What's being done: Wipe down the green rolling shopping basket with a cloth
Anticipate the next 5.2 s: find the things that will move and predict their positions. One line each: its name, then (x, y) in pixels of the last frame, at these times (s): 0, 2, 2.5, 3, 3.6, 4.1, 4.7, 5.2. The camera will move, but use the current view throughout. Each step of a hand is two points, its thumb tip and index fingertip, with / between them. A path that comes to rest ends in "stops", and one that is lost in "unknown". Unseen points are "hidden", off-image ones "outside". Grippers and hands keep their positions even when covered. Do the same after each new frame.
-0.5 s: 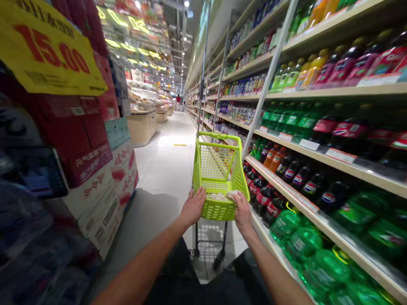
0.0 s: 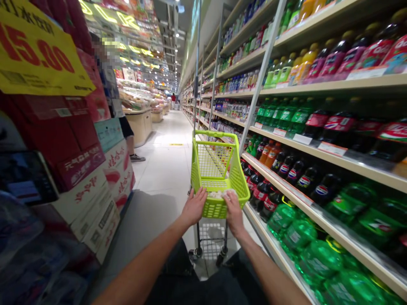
green rolling shopping basket: (218, 178) (219, 175) (218, 173) (218, 175) (212, 178) (212, 181) (208, 181) (201, 178)
whitish cleaning cloth: (218, 195) (227, 163) (227, 163) (227, 163) (227, 163) (192, 156) (205, 166) (200, 157)
left hand: (202, 204)/(208, 194) (218, 189)/(220, 190) (217, 178)/(216, 180) (199, 164)/(200, 166) (195, 166)/(195, 168) (200, 173)/(199, 174) (209, 180)/(208, 179) (207, 180)/(208, 177)
right hand: (231, 205)/(224, 195) (245, 188)/(241, 186) (234, 195)/(235, 204) (241, 189)/(241, 195) (235, 187)/(238, 194) (237, 189)/(237, 193) (235, 189)/(235, 192) (233, 187)/(232, 191)

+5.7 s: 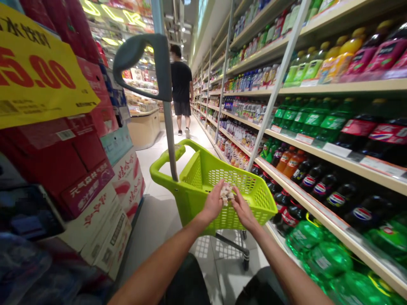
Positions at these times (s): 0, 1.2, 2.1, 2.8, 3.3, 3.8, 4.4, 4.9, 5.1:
green rolling shopping basket: (211, 191) (222, 196) (228, 190) (225, 196) (225, 197) (226, 194) (229, 194) stops
whitish cleaning cloth: (227, 194) (279, 212) (249, 189) (163, 180) (204, 193) (224, 193) (243, 196) (210, 223) (201, 225)
left hand: (220, 196)/(224, 181) (203, 193)/(206, 182) (217, 189)/(221, 183) (169, 186)/(179, 175) (170, 185)/(180, 175) (174, 185)/(180, 175) (184, 186)/(184, 173) (207, 205)/(206, 195) (201, 206)/(202, 203)
right hand: (233, 200)/(231, 189) (271, 211)/(265, 203) (224, 188)/(222, 179) (185, 174)/(176, 173) (213, 194)/(205, 184) (221, 196)/(213, 186) (236, 202)/(230, 194) (215, 201)/(212, 193) (207, 203)/(208, 197)

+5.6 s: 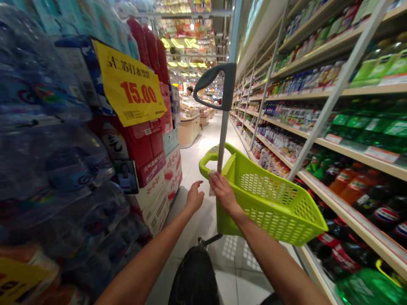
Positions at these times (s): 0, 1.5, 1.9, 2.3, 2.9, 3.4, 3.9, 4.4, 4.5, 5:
whitish cleaning cloth: (213, 182) (253, 221) (253, 218) (263, 216) (274, 221) (286, 218) (295, 216) (302, 231) (301, 244) (318, 239)
left hand: (200, 194)/(204, 183) (245, 220)/(249, 205) (257, 229)/(260, 225) (241, 215)/(249, 209) (255, 226)/(265, 219) (263, 230)/(274, 224) (274, 237)/(285, 231) (283, 242)/(293, 235) stops
right hand: (216, 193)/(209, 188) (262, 222)/(254, 212) (254, 229)/(253, 214) (266, 226)/(257, 218) (278, 231)/(270, 220) (289, 233)/(283, 220) (300, 235)/(293, 221) (307, 246)/(296, 231) (309, 251)/(297, 235) (327, 255)/(318, 235)

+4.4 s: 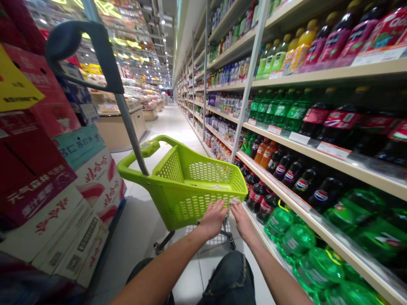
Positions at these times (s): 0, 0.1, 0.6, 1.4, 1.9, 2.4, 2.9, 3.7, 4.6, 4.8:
green rolling shopping basket: (188, 186) (189, 185) (188, 185) (188, 183) (186, 187) (188, 190) (185, 190) (186, 194) (189, 188) (190, 188)
whitish cleaning cloth: (234, 202) (234, 213) (244, 204) (207, 205) (183, 185) (150, 200) (132, 197) (125, 152) (192, 182) (179, 182)
left hand: (219, 219)/(227, 209) (219, 219)/(227, 209) (219, 217)/(227, 207) (183, 215)/(192, 202) (155, 216)/(167, 200) (130, 220)/(143, 200) (117, 197)/(126, 178) (130, 187)/(134, 171) (146, 184)/(148, 175) (148, 183)/(148, 177)
right hand: (238, 213)/(230, 204) (240, 215)/(231, 207) (251, 213)/(244, 201) (213, 212)/(205, 204) (189, 204)/(180, 197) (155, 207)/(145, 205) (137, 191)/(124, 186) (133, 164)/(119, 161) (194, 190)/(187, 181) (189, 192)/(182, 184)

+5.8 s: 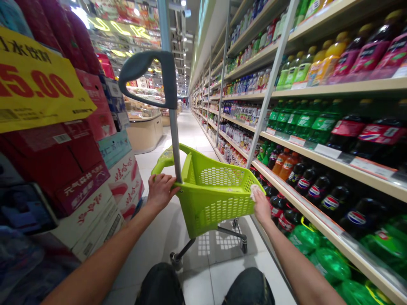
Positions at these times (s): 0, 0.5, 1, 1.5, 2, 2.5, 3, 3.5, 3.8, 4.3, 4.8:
green rolling shopping basket: (211, 191) (212, 187) (204, 187) (207, 188) (207, 191) (214, 191) (212, 187) (207, 188) (207, 194) (215, 198) (216, 197)
whitish cleaning cloth: (254, 191) (206, 182) (219, 186) (232, 181) (209, 179) (199, 183) (234, 175) (243, 177) (249, 191) (256, 194) (268, 194)
left hand: (178, 186)/(177, 180) (185, 188)/(185, 178) (188, 183)/(191, 173) (192, 184)/(195, 174) (192, 187)/(194, 177) (193, 193)/(191, 183) (205, 197)/(198, 190) (222, 211)/(216, 194) (227, 207)/(220, 189) (206, 209)/(208, 193) (208, 213)/(211, 195)
right hand: (252, 200)/(244, 191) (210, 192)/(203, 181) (222, 194)/(216, 184) (227, 189)/(219, 179) (212, 188)/(203, 178) (211, 190)/(202, 182) (234, 185)/(226, 177) (249, 188)/(239, 181) (262, 200)/(251, 194) (254, 204)/(247, 194) (263, 212)/(256, 201)

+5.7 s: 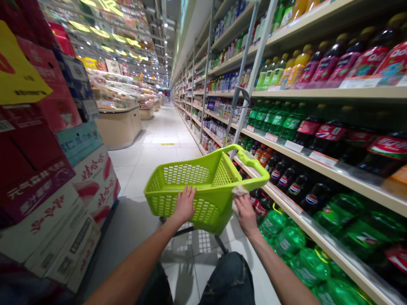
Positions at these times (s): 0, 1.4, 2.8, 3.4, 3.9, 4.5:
whitish cleaning cloth: (239, 193) (164, 217) (214, 201) (238, 188) (263, 169) (227, 180)
left hand: (193, 207)/(196, 188) (140, 213)/(152, 195) (192, 204)/(201, 188) (204, 201)/(211, 185) (208, 204)/(214, 186) (193, 206)/(199, 188)
right hand: (241, 208)/(234, 200) (166, 218)/(159, 216) (219, 206)/(212, 202) (244, 200)/(238, 192) (259, 182)/(253, 172) (238, 186)/(230, 181)

